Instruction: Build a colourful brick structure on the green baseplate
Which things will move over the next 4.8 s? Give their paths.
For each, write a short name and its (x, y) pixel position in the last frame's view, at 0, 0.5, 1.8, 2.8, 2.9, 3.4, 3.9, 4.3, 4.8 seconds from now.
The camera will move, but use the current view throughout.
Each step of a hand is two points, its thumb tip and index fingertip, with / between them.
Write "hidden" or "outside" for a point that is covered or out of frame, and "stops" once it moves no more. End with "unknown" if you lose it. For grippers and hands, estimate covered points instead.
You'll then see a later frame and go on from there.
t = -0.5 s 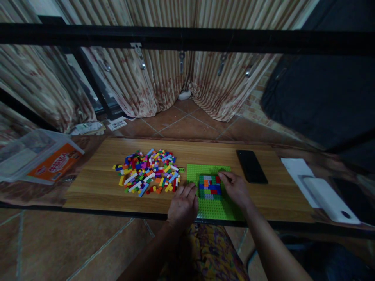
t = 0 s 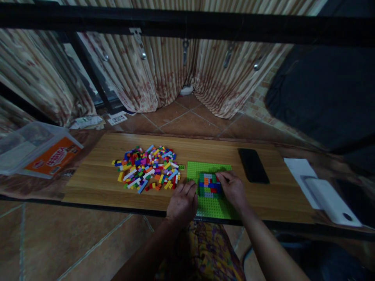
small lime green toy brick: (182, 167) (182, 167) (182, 167) (216, 185) (213, 185) (211, 183) stops
right hand: (218, 174)/(215, 176) (217, 174)/(215, 176) (191, 169)/(188, 164) (217, 186)/(217, 184) (214, 186)/(214, 185) (213, 181)/(209, 177) (211, 186)/(208, 178) stops

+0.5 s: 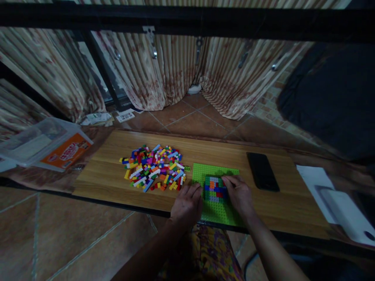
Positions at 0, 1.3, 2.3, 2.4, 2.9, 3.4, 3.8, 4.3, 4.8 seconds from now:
small lime green toy brick: (187, 168) (187, 168) (223, 189) (220, 189) (217, 186) stops
right hand: (224, 178)/(221, 179) (197, 170)/(194, 166) (223, 190)/(223, 188) (220, 190)/(220, 189) (219, 185)/(215, 180) (217, 189)/(215, 181) stops

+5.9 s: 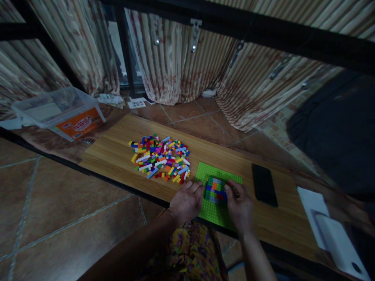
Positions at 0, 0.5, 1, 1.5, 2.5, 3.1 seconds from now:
left hand: (202, 196)/(206, 189) (202, 196)/(206, 189) (202, 196)/(206, 189) (201, 194)/(206, 188) (218, 199)/(219, 185) (216, 199)/(219, 182)
right hand: (227, 187)/(228, 181) (220, 183)/(219, 178) (220, 182)/(218, 179) (231, 184)/(223, 179) (234, 185)/(226, 178) (241, 187)/(232, 180)

